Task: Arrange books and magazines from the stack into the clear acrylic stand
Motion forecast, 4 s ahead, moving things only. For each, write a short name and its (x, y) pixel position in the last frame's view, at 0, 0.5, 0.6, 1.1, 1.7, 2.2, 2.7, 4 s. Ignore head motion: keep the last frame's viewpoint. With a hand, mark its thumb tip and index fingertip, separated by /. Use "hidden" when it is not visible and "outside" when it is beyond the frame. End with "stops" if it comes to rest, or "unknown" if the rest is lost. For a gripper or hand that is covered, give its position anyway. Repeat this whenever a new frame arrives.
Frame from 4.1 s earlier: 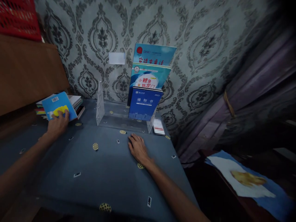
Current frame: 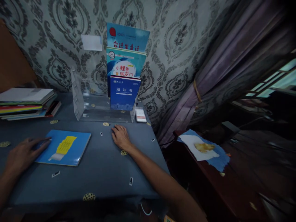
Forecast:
blue book with yellow heart cover: hidden (68, 148) (71, 148) (83, 148) (96, 148) (108, 147) (116, 147) (121, 148)
right hand: (112, 133)/(111, 129) (111, 133)/(110, 129) (112, 133)/(110, 129) (113, 130)/(111, 129) (118, 130)/(114, 131) (120, 133)/(117, 133) (128, 138)/(127, 138) (124, 134)/(123, 128)

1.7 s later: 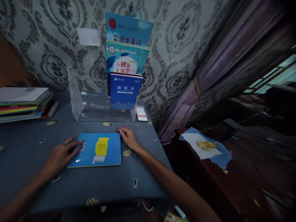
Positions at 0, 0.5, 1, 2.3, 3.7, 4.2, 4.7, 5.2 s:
blue book with yellow heart cover: (97, 149) (109, 148) (118, 148) (122, 148) stops
left hand: (80, 146)/(82, 142) (92, 142)/(95, 138) (105, 135)/(110, 132) (115, 132)/(121, 129) (109, 128)/(111, 129) (110, 128)/(111, 128) stops
right hand: (119, 130)/(115, 131) (122, 133)/(118, 133) (130, 139)/(128, 138) (125, 134)/(124, 127) (115, 135)/(112, 130) (126, 132)/(123, 128) (129, 136)/(124, 131) (134, 147)/(127, 143)

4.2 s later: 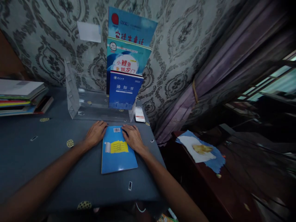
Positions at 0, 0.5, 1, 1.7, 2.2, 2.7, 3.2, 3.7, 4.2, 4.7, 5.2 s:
blue book with yellow heart cover: (118, 148) (118, 148) (118, 148) (117, 148) (117, 148) (110, 148) (110, 148) (108, 146) stops
left hand: (106, 127)/(108, 128) (105, 128)/(111, 127) (106, 128)/(110, 127) (106, 128)/(110, 127) (105, 128)/(110, 127) (107, 127)/(110, 125) (124, 136)/(122, 133) (130, 137)/(127, 134) stops
right hand: (123, 132)/(120, 128) (126, 136)/(121, 131) (130, 148)/(124, 143) (110, 187)/(103, 178) (125, 176)/(118, 169) (120, 176)/(114, 172) (139, 133)/(135, 131) (138, 130)/(134, 127) stops

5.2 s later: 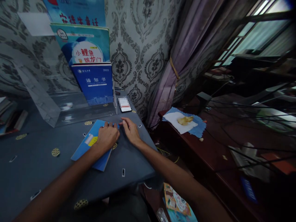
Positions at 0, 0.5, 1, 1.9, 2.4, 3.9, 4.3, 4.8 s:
left hand: (117, 130)/(115, 129) (117, 131)/(115, 129) (118, 138)/(115, 130) (112, 159)/(112, 145) (110, 158)/(112, 147) (110, 157)/(111, 147) stops
right hand: (123, 121)/(119, 119) (122, 122)/(119, 120) (119, 127)/(117, 125) (110, 126)/(106, 121) (116, 141)/(111, 139) (115, 147)/(108, 146) (115, 148)/(107, 148) (113, 151)/(106, 152)

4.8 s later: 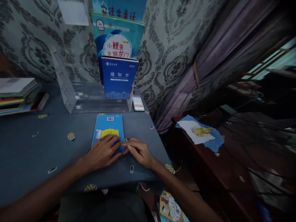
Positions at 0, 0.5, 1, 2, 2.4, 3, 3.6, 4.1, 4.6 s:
blue book with yellow heart cover: (109, 133) (109, 134) (108, 134) (108, 134) (109, 135) (109, 137) (118, 132) (117, 109) (112, 110)
left hand: (121, 153)/(123, 144) (119, 152)/(124, 142) (111, 148)/(118, 142) (100, 131)/(102, 122) (93, 132)/(101, 127) (95, 136)/(109, 140) (98, 132)/(104, 126) (97, 113)/(97, 118) (102, 120)/(99, 114)
right hand: (128, 146)/(120, 146) (123, 152)/(123, 158) (124, 152)/(123, 158) (119, 129)/(115, 125) (119, 128)/(114, 123) (119, 131)/(115, 125) (130, 119)/(120, 123) (121, 117)/(122, 114) (117, 119)/(119, 117)

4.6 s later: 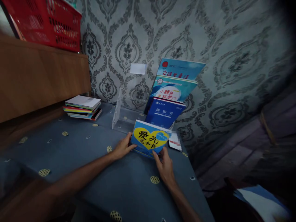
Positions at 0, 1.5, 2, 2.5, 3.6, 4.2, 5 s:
blue book with yellow heart cover: (149, 139) (150, 139) (149, 139) (149, 139) (146, 140) (149, 133) (169, 105)
left hand: (137, 145)/(136, 139) (136, 145)/(135, 137) (136, 145)/(135, 137) (136, 145)/(135, 137) (135, 145)/(132, 141) (139, 138)/(136, 135) (157, 113)/(153, 109)
right hand: (153, 151)/(154, 149) (152, 150)/(155, 153) (153, 151)/(154, 151) (153, 152)/(154, 152) (153, 153)/(153, 152) (159, 147)/(157, 141) (177, 118)/(176, 113)

